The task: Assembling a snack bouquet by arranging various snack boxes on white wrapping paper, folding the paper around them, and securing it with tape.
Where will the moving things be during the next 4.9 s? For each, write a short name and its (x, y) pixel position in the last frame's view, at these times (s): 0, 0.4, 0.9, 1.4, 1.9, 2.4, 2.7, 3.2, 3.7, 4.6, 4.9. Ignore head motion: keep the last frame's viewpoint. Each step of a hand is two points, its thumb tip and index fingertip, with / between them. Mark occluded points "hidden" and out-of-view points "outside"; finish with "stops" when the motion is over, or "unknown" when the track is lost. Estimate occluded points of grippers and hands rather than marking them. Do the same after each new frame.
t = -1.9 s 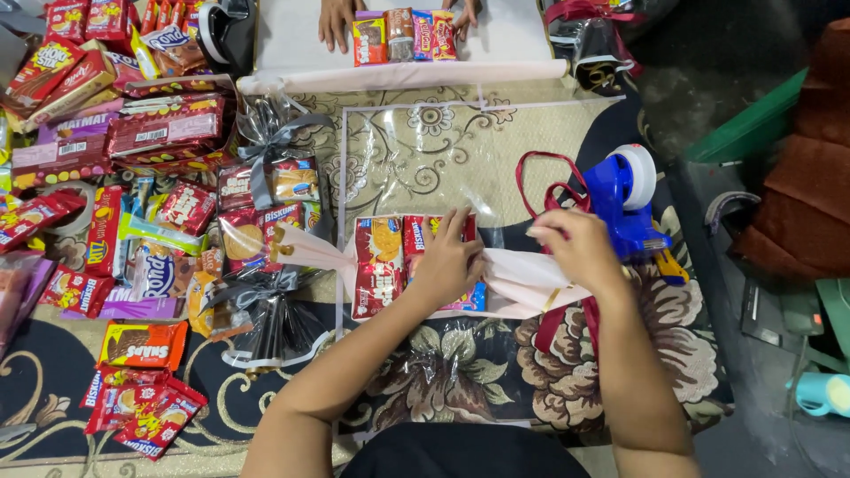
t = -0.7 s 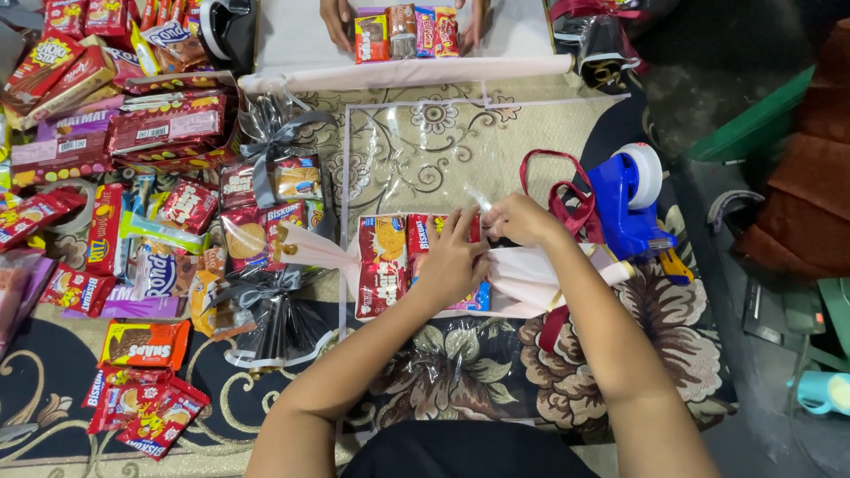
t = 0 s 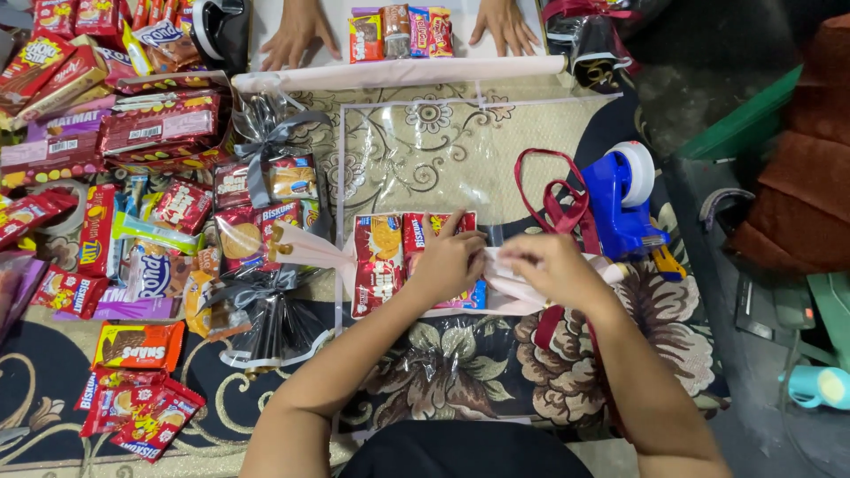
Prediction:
left hand: (478, 264)/(483, 253) (480, 274)/(494, 248) (484, 276)/(485, 269) (487, 281)/(486, 270) (486, 273)/(486, 266) (490, 273)/(485, 267) (491, 273)/(484, 268) (492, 280)/(483, 270) (484, 281)/(482, 267) (481, 278)/(483, 264) (480, 275)/(483, 263)
right hand: (507, 266)/(497, 256) (511, 299)/(517, 282) (528, 272)/(534, 271) (522, 291)/(498, 277) (541, 291)/(543, 274) (503, 307)/(502, 307) (519, 320)/(499, 301) (521, 290)/(518, 291) (494, 262)/(494, 267) (545, 256)/(541, 243) (554, 257)/(568, 258)

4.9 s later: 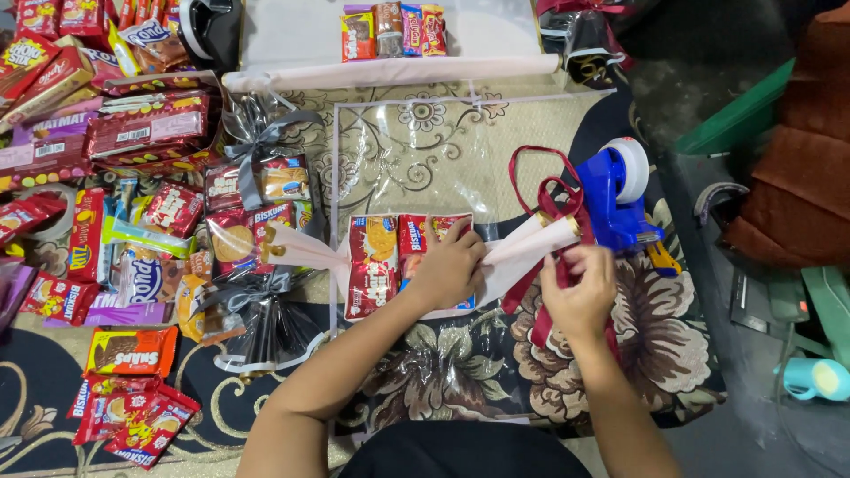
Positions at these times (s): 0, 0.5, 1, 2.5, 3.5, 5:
right hand: (551, 256)/(565, 256) (494, 276)/(511, 272) (493, 273)/(512, 275) (486, 275)/(498, 281) (492, 271)/(495, 280) (482, 276)/(483, 289)

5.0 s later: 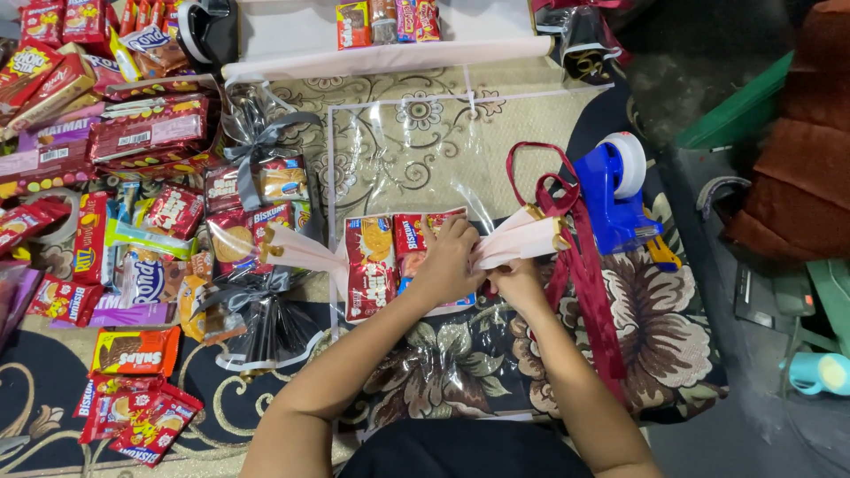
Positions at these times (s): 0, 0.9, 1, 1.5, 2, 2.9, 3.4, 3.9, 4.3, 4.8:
strip of clear tape: hidden hidden hidden hidden hidden (646, 231) (642, 246) (556, 263) (475, 275) (472, 275)
left hand: (481, 275)/(474, 251) (487, 278)/(474, 260) (486, 277)/(474, 260) (483, 278)/(474, 259) (481, 273)/(476, 260) (481, 271)/(471, 270) (481, 271)/(470, 267) (480, 269)/(474, 259) stops
right hand: (481, 275)/(482, 288) (532, 250)/(533, 239) (521, 255)/(522, 243) (517, 245)/(519, 232) (556, 226)/(568, 201) (664, 231)/(662, 239) (651, 251)/(651, 258) (569, 264)/(564, 261) (479, 285)/(477, 291) (472, 284)/(475, 284)

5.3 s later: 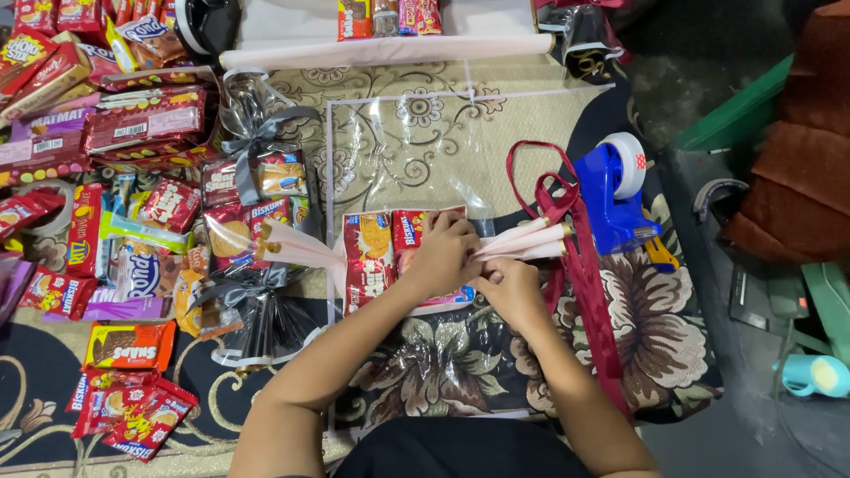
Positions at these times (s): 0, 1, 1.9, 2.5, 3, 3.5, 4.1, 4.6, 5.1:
right hand: (474, 279)/(481, 276) (483, 286)/(497, 291) (499, 222)/(511, 223) (503, 263)/(487, 242) (523, 244)/(518, 237) (490, 270)/(481, 244) (491, 261)/(485, 256) stops

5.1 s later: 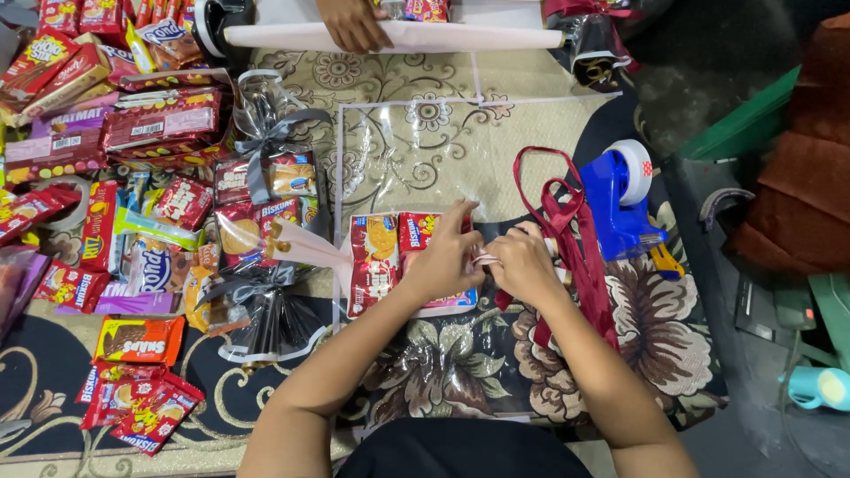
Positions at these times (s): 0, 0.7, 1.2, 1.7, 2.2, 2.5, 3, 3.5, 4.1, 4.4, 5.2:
strip of clear tape: hidden hidden hidden hidden (649, 238) (650, 244) (645, 247) (619, 263) (483, 262) stops
right hand: (493, 260)/(491, 263) (487, 269)/(490, 263) (557, 210)/(561, 204) (647, 231)/(650, 231) (660, 244)/(662, 247) (665, 270)/(665, 267) (655, 271)/(658, 273) (630, 270)/(628, 270) (491, 270)/(487, 268) (488, 270)/(485, 266) (483, 263)/(483, 256)

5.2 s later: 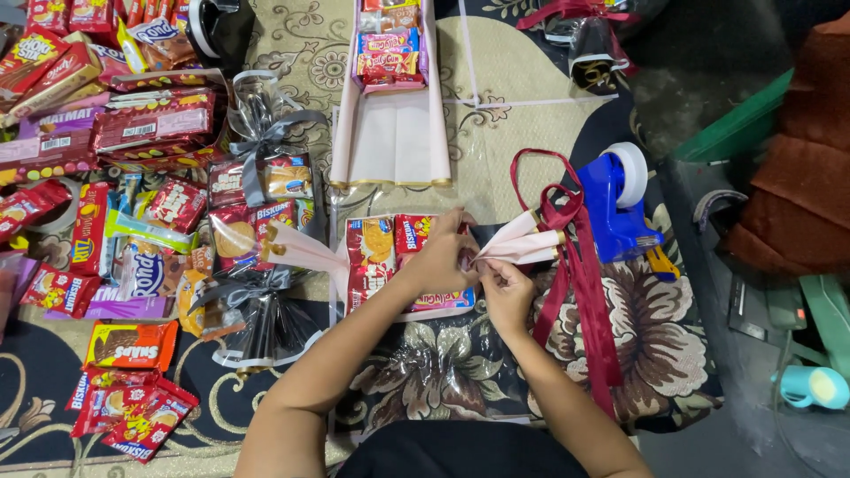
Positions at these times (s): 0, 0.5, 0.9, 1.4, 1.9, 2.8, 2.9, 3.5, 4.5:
left hand: (476, 275)/(476, 261) (475, 279)/(476, 260) (475, 268)/(477, 262) (475, 259)/(475, 258) (474, 256)/(475, 252) (479, 266)/(472, 256) (480, 267)/(473, 255) (478, 269)/(474, 255) (399, 232)/(389, 212)
right hand: (481, 264)/(482, 257) (481, 263)/(481, 259) (482, 261)/(486, 261) (486, 256)/(481, 228) (480, 251)/(477, 243) (477, 247)/(479, 248) (481, 246)/(479, 250) (495, 273)/(495, 267) (476, 258)/(477, 265)

